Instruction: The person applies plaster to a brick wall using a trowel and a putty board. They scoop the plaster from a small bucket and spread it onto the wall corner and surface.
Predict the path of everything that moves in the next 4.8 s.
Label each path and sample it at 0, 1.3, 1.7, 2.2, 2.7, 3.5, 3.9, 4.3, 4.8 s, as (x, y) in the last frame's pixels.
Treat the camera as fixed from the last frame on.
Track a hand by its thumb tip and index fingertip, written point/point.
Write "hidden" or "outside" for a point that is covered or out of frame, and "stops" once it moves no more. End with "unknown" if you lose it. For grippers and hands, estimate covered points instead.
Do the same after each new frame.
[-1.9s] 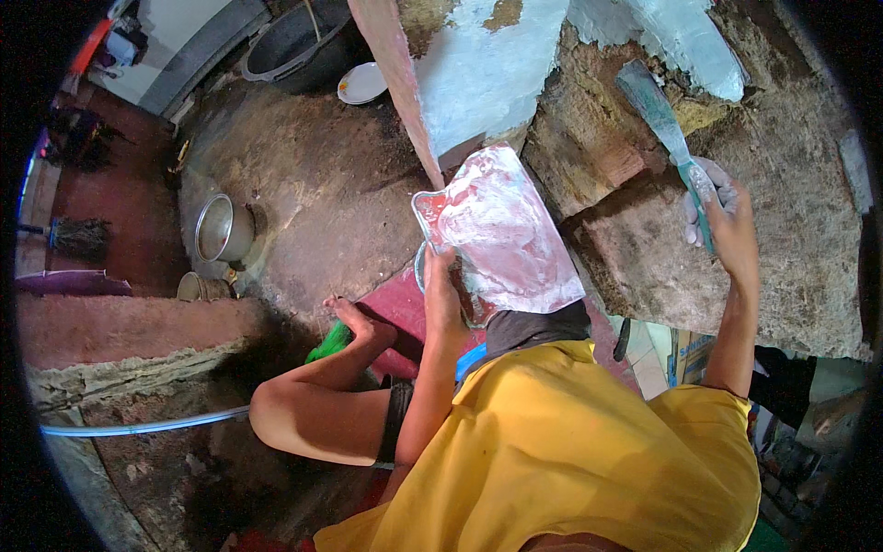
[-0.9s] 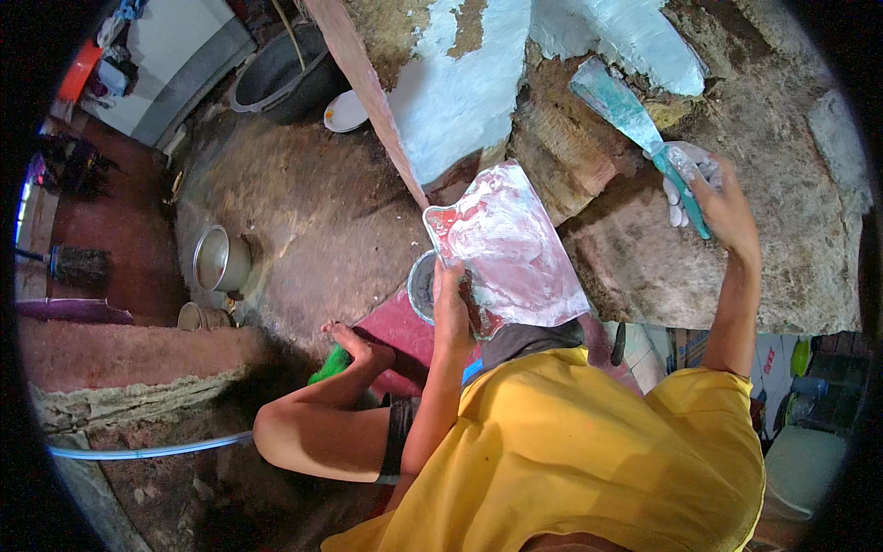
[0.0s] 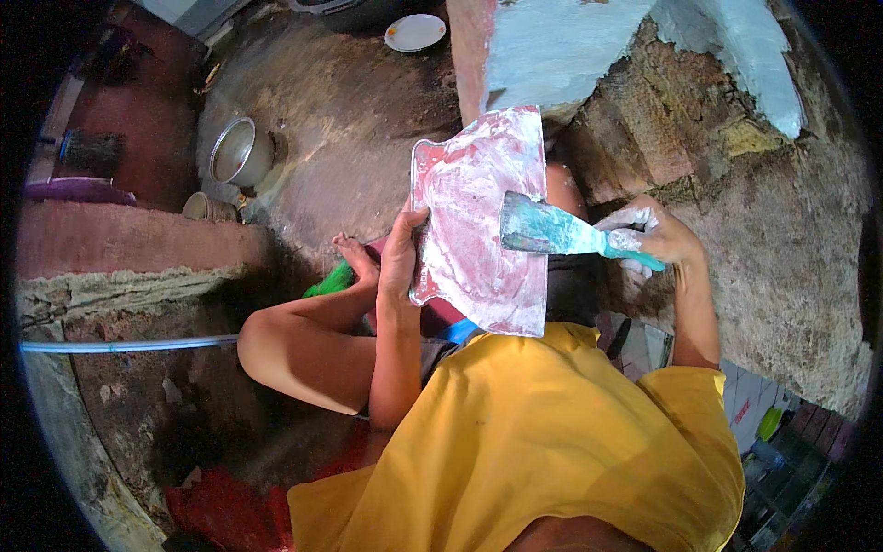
red plaster-covered putty board: (481, 221) (395, 213) (377, 220) (352, 216) (384, 214) (558, 185) (585, 179) (610, 171) (639, 155)
putty knife with teal handle: (579, 236) (543, 181) (488, 219) (505, 235) (489, 219) (754, 192) (754, 177) (764, 174) (778, 175)
left hand: (424, 212)/(437, 187) (343, 234)/(352, 211) (325, 243)/(343, 218) (335, 257)/(316, 234) (360, 266)/(337, 237) (506, 197)/(501, 171) (540, 183)/(524, 161) (559, 166)/(558, 145) (590, 141)/(588, 112)
right hand: (616, 245)/(601, 239) (552, 198)/(536, 225) (505, 237)/(503, 221) (544, 258)/(532, 231) (527, 249)/(523, 229) (750, 246)/(757, 213) (761, 220)/(759, 187) (776, 217)/(776, 181) (794, 221)/(790, 178)

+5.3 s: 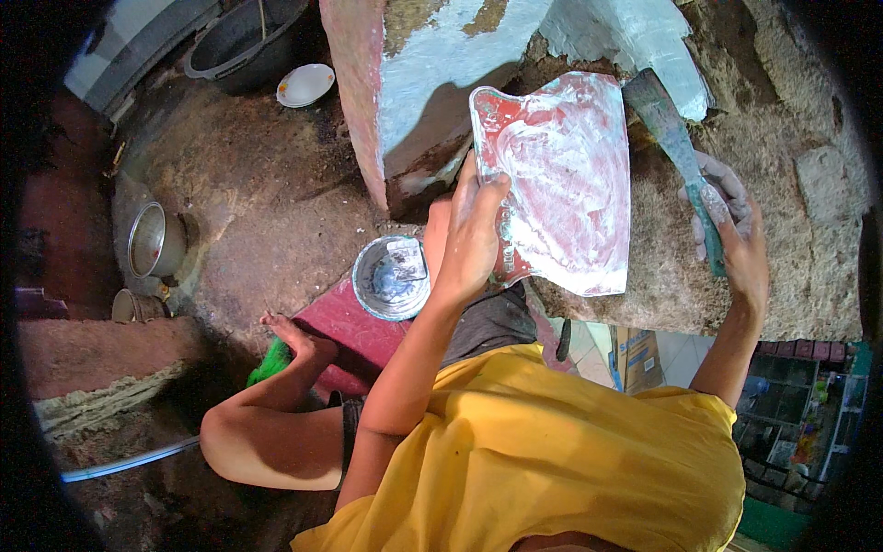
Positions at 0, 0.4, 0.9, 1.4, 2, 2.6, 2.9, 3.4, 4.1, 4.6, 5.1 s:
putty knife with teal handle: (684, 161) (696, 168) (691, 155) (691, 141) (688, 144) (686, 142) (684, 141) (701, 134) (686, 124) (662, 136) (660, 148)
right hand: (712, 201)/(702, 164) (722, 204)/(714, 171) (723, 209)/(711, 166) (722, 197)/(717, 159) (720, 195)/(713, 160) (713, 184)/(707, 149) (719, 193)/(706, 149) (723, 181)/(717, 146) (713, 169)/(706, 134) (691, 194)/(705, 160) (688, 211)/(698, 180)

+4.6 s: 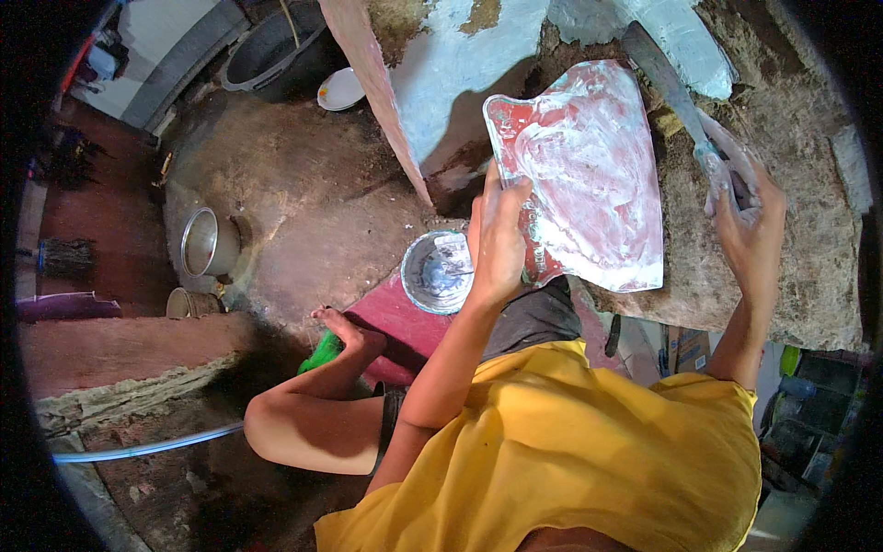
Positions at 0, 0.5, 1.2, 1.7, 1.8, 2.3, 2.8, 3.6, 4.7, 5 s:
red plaster-covered putty board: (581, 175) (579, 173) (577, 173) (576, 173) (576, 173) (575, 173) (577, 173) (571, 180) (429, 282) (367, 318)
putty knife with teal handle: (691, 120) (694, 132) (701, 139) (716, 115) (697, 118) (698, 132) (693, 135) (667, 143) (522, 249) (493, 265)
right hand: (726, 182)/(738, 144) (727, 200)/(735, 166) (743, 214)/(753, 182) (735, 178)/(739, 143) (735, 176)/(732, 139) (740, 190)/(740, 155) (733, 206)/(737, 175) (704, 208)/(703, 173) (559, 244)/(536, 242) (524, 256)/(508, 252)

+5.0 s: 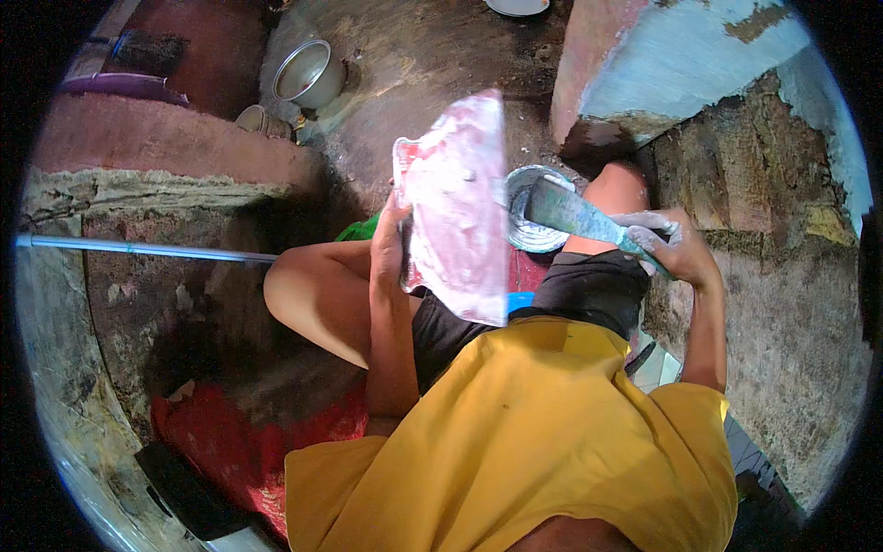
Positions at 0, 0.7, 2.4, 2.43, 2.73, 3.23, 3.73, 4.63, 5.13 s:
red plaster-covered putty board: (453, 207) (438, 172) (654, 162) (656, 162) (666, 164) (677, 168) (625, 138) (603, 158) (608, 159)
putty knife with teal handle: (600, 226) (555, 199) (834, 253) (834, 253) (831, 238) (831, 269) (723, 231) (811, 230) (830, 237)
left hand: (407, 207)/(418, 173) (401, 205)/(386, 172) (574, 119)/(578, 87) (579, 119)/(584, 88) (595, 123)/(598, 98) (608, 124)/(609, 98) (569, 145)/(552, 105) (546, 162)/(531, 130) (556, 163)/(546, 127)
right hand: (633, 235)/(619, 223) (588, 223)/(578, 197) (825, 337)/(832, 291) (827, 333)/(833, 287) (833, 309)/(832, 266) (830, 353)/(845, 326) (744, 303)/(755, 266) (800, 296)/(808, 261) (827, 299)/(827, 264)

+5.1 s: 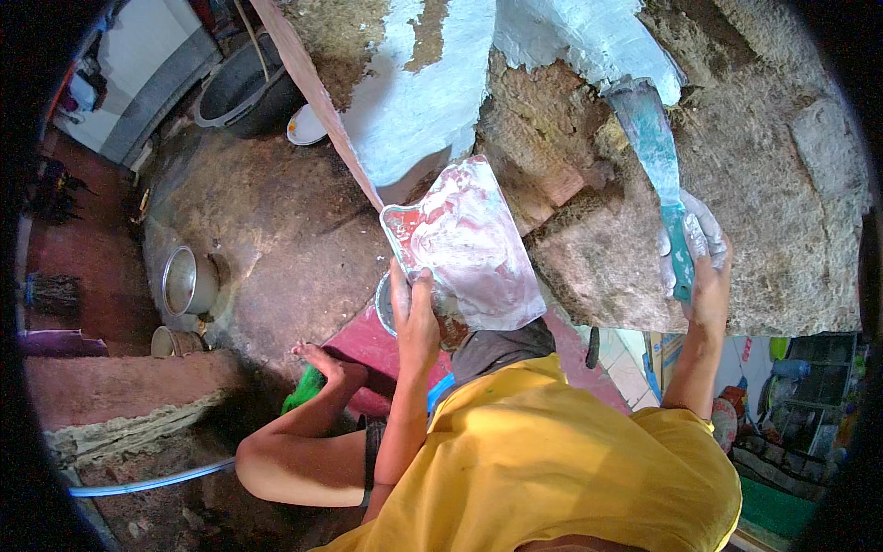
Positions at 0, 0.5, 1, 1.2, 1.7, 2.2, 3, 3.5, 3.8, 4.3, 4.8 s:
putty knife with teal handle: (665, 179) (677, 194) (674, 174) (671, 171) (680, 170) (656, 167) (665, 167) (661, 167) (682, 169) (685, 159) (669, 168)
right hand: (687, 225)/(676, 198) (702, 245)/(689, 211) (694, 230)/(682, 196) (690, 228)/(681, 194) (702, 220)/(691, 186) (682, 216)/(672, 186) (691, 215)/(682, 185) (689, 216)/(678, 186) (703, 218)/(692, 189) (705, 209)/(696, 177) (699, 217)/(688, 187)

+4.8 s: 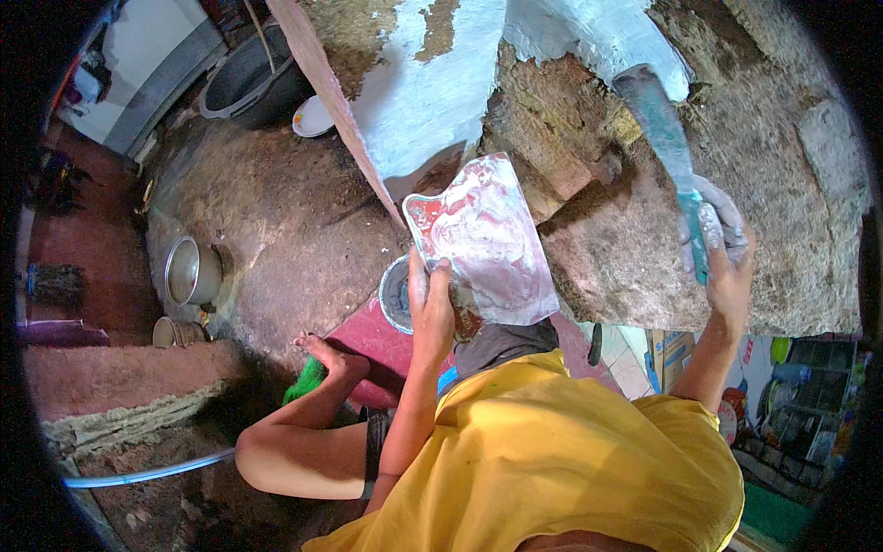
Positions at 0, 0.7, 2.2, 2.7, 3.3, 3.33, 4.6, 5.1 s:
putty knife with teal handle: (677, 164) (690, 173) (695, 158) (697, 152) (688, 159) (690, 160) (686, 159) (682, 171)
right hand: (706, 213)/(696, 184) (710, 221)/(703, 193) (724, 204)/(711, 174) (725, 202)/(713, 173) (718, 206)/(707, 176) (718, 205)/(707, 174) (713, 208)/(703, 178) (713, 218)/(704, 188)

